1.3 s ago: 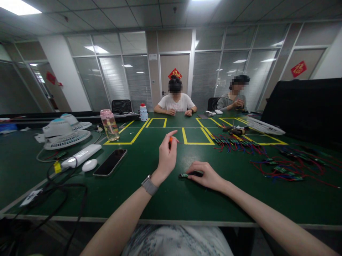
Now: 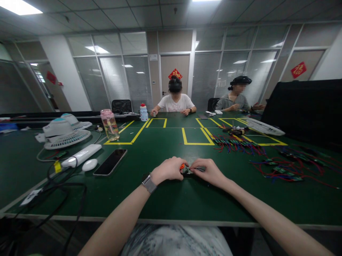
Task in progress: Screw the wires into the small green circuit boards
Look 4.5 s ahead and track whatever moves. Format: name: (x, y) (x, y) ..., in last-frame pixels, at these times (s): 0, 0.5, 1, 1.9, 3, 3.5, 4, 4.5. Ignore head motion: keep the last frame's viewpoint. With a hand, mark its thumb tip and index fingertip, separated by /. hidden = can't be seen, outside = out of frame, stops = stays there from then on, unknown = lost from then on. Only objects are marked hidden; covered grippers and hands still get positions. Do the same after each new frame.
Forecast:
orange-handled screwdriver: (182, 167) (177, 163) (177, 166) (177, 165) (181, 166) (181, 158) (185, 168) (184, 167)
left hand: (181, 178)/(189, 167) (180, 176)/(185, 162) (181, 176)/(181, 173) (180, 177)/(180, 172) (185, 175)/(184, 170) (188, 161)/(186, 156) (188, 177)/(192, 170) (187, 178)/(191, 170)

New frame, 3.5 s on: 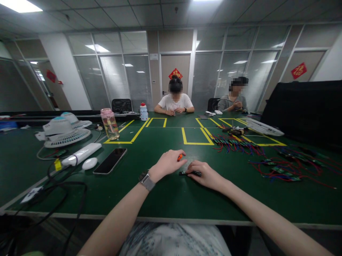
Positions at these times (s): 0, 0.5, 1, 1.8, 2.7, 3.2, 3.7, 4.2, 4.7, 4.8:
orange-handled screwdriver: (180, 157) (184, 167) (183, 167) (173, 159) (180, 156) (178, 153) stops
small green circuit board with wires: (183, 172) (189, 170) (188, 170) (195, 164) (195, 162) (204, 170) (253, 176) (257, 175) (256, 178) (257, 178)
small black plastic casing: (182, 174) hidden hidden (185, 173) (196, 171) (206, 175) (222, 176) (238, 178) (255, 180) (255, 180)
left hand: (187, 160)/(185, 156) (188, 176)/(191, 169) (186, 177)/(190, 169) (177, 168)/(179, 161) (184, 158)/(184, 156) (180, 154)/(181, 154) stops
right hand: (189, 175)/(186, 176) (190, 174)/(188, 175) (191, 174)/(188, 175) (199, 165)/(196, 166) (198, 164)/(196, 164) (208, 173)/(204, 174) (257, 180)/(254, 179) (262, 179)/(261, 179) (261, 182)/(260, 182) (262, 183)/(261, 182)

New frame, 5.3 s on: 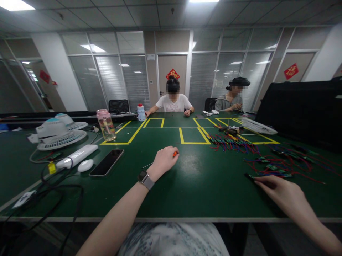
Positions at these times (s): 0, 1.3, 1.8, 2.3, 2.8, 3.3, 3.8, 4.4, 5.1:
small green circuit board with wires: (251, 176) hidden hidden hidden (289, 179) stops

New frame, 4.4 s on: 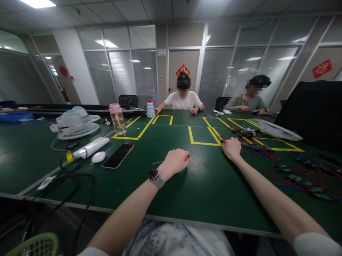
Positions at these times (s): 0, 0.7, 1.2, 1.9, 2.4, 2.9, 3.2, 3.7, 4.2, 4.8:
orange-handled screwdriver: (186, 157) (187, 158) (186, 157) (187, 158) (187, 158) (186, 156) (179, 143) (181, 145) (188, 150) (192, 152)
small green circuit board with wires: (223, 142) (223, 142) (222, 141) (220, 143) (222, 141) (194, 150) (186, 172) (188, 175) stops
left hand: (189, 159)/(188, 159) (189, 159)/(188, 159) (189, 159)/(188, 159) (189, 160)/(188, 160) (189, 160)/(188, 160) (189, 157)/(188, 156) (182, 140)/(184, 137) (184, 134)/(182, 131) (194, 142)/(192, 138) (197, 147)/(197, 142)
right hand: (223, 142)/(225, 144) (222, 143)/(224, 143) (223, 144)/(222, 144) (221, 145)/(219, 144) (224, 144)/(222, 144) (200, 152)/(196, 151) (193, 174)/(188, 174) (194, 177)/(190, 177) stops

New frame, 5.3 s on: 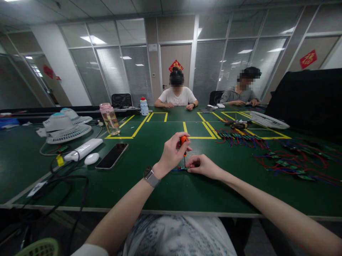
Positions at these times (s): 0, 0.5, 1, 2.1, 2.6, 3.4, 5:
left hand: (190, 143)/(189, 138) (191, 143)/(191, 139) (192, 144)/(192, 140) (193, 141)/(194, 137) (192, 139)/(193, 138) (187, 135)/(191, 133) (188, 134)/(192, 129)

